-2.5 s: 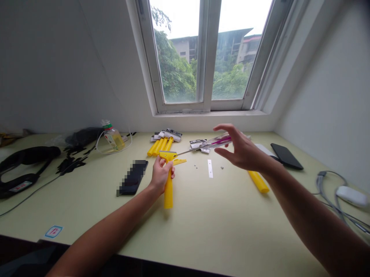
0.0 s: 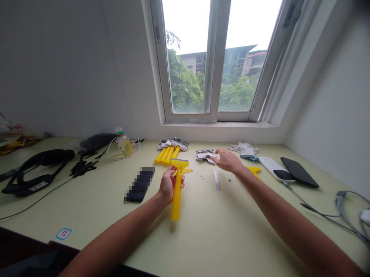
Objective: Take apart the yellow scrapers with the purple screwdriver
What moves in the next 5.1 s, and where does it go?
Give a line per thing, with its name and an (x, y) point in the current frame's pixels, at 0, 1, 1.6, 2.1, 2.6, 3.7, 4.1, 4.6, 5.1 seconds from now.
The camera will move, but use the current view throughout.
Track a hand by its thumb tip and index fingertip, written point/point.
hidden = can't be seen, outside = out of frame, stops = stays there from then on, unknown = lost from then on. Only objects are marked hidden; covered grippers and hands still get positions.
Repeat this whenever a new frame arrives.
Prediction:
yellow scraper: (177, 188) (182, 153) (192, 152) (217, 173) (193, 163) (180, 155) stops
yellow scraper: (256, 173) (256, 173) (256, 173) (256, 173) (256, 173) (256, 173) (256, 173) (256, 173) (225, 167)
black and white cardboard sleeve: (205, 155) (201, 170) (200, 159) (204, 152) (182, 141) (187, 144) stops
left hand: (178, 169)/(178, 168) (176, 137)/(172, 141) (192, 146)/(194, 148) (194, 162)/(192, 148) (180, 139)/(177, 139) (184, 141)/(183, 140) (197, 172)/(202, 173) (200, 185)/(205, 186) (210, 192)/(216, 184)
right hand: (212, 157)/(216, 154) (199, 181)/(203, 159) (196, 170)/(205, 149) (200, 162)/(215, 140) (200, 163)/(207, 141) (222, 162)/(218, 162) (224, 181)/(218, 172) (240, 169)/(242, 161) (231, 161)/(230, 142)

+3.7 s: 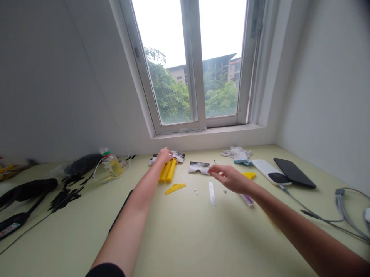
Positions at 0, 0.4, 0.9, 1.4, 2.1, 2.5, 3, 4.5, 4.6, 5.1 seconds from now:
yellow scraper: (251, 177) (251, 177) (251, 177) (222, 180) (183, 197) (186, 197) (186, 198) (187, 200) (190, 203) (202, 214)
metal scraper blade: (212, 193) (212, 193) (212, 193) (212, 193) (212, 193) (212, 192) (216, 199) (216, 193) (219, 185) (218, 186)
left hand: (174, 153)/(173, 152) (188, 188)/(193, 188) (192, 203)/(198, 203) (201, 212)/(207, 201) (192, 195)/(194, 195) (193, 197)/(195, 195) (193, 197)/(195, 196) (196, 200)/(197, 198) (199, 204)/(199, 202) (210, 226)/(202, 228)
right hand: (212, 174)/(208, 175) (217, 195)/(211, 184) (232, 178)/(234, 168) (221, 172)/(218, 151) (210, 205)/(204, 181) (216, 211)/(206, 185) (216, 211)/(207, 186) (214, 192)/(214, 178) (216, 183)/(219, 170) (209, 184)/(212, 173)

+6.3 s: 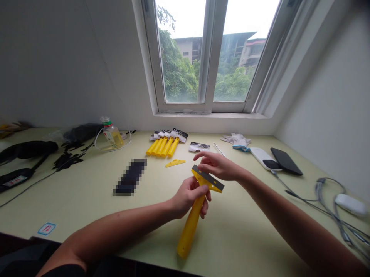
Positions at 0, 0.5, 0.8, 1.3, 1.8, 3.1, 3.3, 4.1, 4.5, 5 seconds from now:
yellow scraper: (195, 211) (192, 209) (191, 208) (189, 211) (180, 211) (183, 209) (183, 208) (184, 207) stops
metal scraper blade: (208, 178) (203, 175) (202, 176) (201, 177) (194, 179) (198, 178) (198, 179) (197, 177) stops
yellow plastic clamp plate: (175, 162) (175, 162) (175, 162) (175, 162) (172, 164) (197, 164) (197, 165) (208, 160) (206, 164) (194, 168)
left hand: (209, 186)/(209, 192) (204, 179)/(203, 183) (203, 177)/(201, 181) (201, 178)/(199, 183) (194, 175)/(193, 187) (197, 175)/(197, 185) (198, 175)/(197, 185) (197, 176)/(198, 186) (197, 178)/(198, 184) (196, 179)/(198, 183)
right hand: (199, 168)/(195, 164) (201, 174)/(201, 177) (200, 174)/(202, 177) (197, 162)/(198, 168) (178, 166)/(171, 164) (193, 170)/(194, 166) (193, 171)/(193, 167) (208, 159)/(202, 146) (212, 159)/(206, 146) (200, 169)/(209, 169)

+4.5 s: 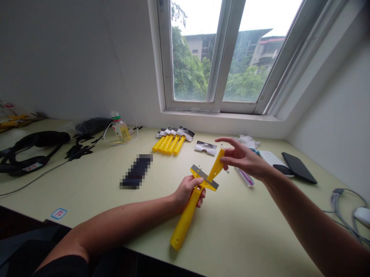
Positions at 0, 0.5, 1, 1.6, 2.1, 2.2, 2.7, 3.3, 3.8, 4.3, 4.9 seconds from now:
yellow scraper: (191, 205) (191, 205) (192, 204) (191, 205) (190, 206) (190, 206) (191, 208) (191, 208) (181, 189) stops
metal scraper blade: (205, 176) (204, 176) hidden hidden (198, 169) (198, 169) (202, 173) (201, 172) (187, 160) (190, 160) (188, 158)
yellow plastic clamp plate: (217, 165) (203, 168) (201, 176) (203, 175) (201, 176) (201, 176) (204, 179) (203, 179) (186, 164) stops
left hand: (204, 178)/(204, 184) (203, 179)/(204, 183) (202, 178)/(204, 182) (198, 172)/(204, 183) (204, 175)/(204, 182) (204, 175)/(204, 181) (206, 180)/(204, 186) (206, 179)/(204, 185) (191, 163)/(188, 170) (192, 164)/(191, 171) (193, 163)/(192, 170)
right hand: (222, 159)/(215, 146) (208, 169)/(217, 169) (203, 174)/(211, 176) (205, 174)/(210, 177) (202, 177)/(211, 177) (202, 176)/(208, 173) (205, 176)/(204, 178) (203, 174)/(201, 176) (201, 164)/(200, 165) stops

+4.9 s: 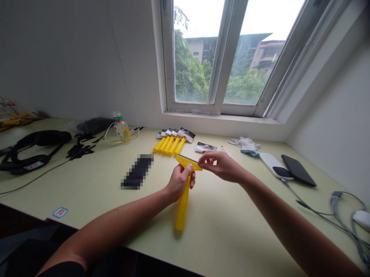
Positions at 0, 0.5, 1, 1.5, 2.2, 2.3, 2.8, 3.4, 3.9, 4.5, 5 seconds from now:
yellow scraper: (184, 192) (186, 194) (185, 193) (184, 185) (184, 177) (185, 177) (185, 183) stops
metal scraper blade: (189, 158) (189, 160) (191, 160) (196, 156) (199, 155) (200, 156) (202, 157) (202, 158) (200, 159) stops
yellow plastic clamp plate: (188, 163) (189, 164) (190, 165) (194, 159) (197, 159) (198, 159) (199, 161) (200, 163) stops
left hand: (194, 164)/(193, 171) (195, 165)/(194, 171) (195, 166)/(196, 172) (197, 175)/(201, 162) (193, 171)/(203, 165) (194, 170)/(203, 166) (199, 169)/(194, 162) (199, 169)/(194, 164) stops
right hand: (200, 165)/(200, 167) (195, 168)/(197, 162) (196, 170)/(192, 165) (198, 163)/(196, 154) (206, 154)/(199, 152) (212, 156)/(206, 155) (234, 175)/(228, 173) (232, 171)/(228, 173) (231, 169)/(225, 169) (226, 166)/(224, 168) (206, 163)/(203, 165)

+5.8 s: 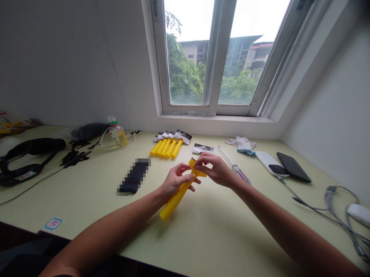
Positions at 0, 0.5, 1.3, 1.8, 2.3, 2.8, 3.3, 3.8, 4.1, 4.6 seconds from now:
purple-handled screwdriver: (235, 166) (235, 166) (235, 166) (235, 166) (238, 167) (247, 142) (238, 149) (235, 149) (234, 149) (232, 148)
metal scraper blade: (194, 159) (193, 160) hidden hidden (199, 164) (197, 165) (197, 164) stops
right hand: (196, 166)/(196, 169) (196, 166)/(196, 169) (199, 171)/(198, 170) (197, 171)/(194, 168) (240, 177)/(236, 158) (261, 133)/(264, 132) (253, 143)/(255, 140) (250, 143)/(254, 141) (249, 142)/(252, 141) (244, 140)/(246, 138)

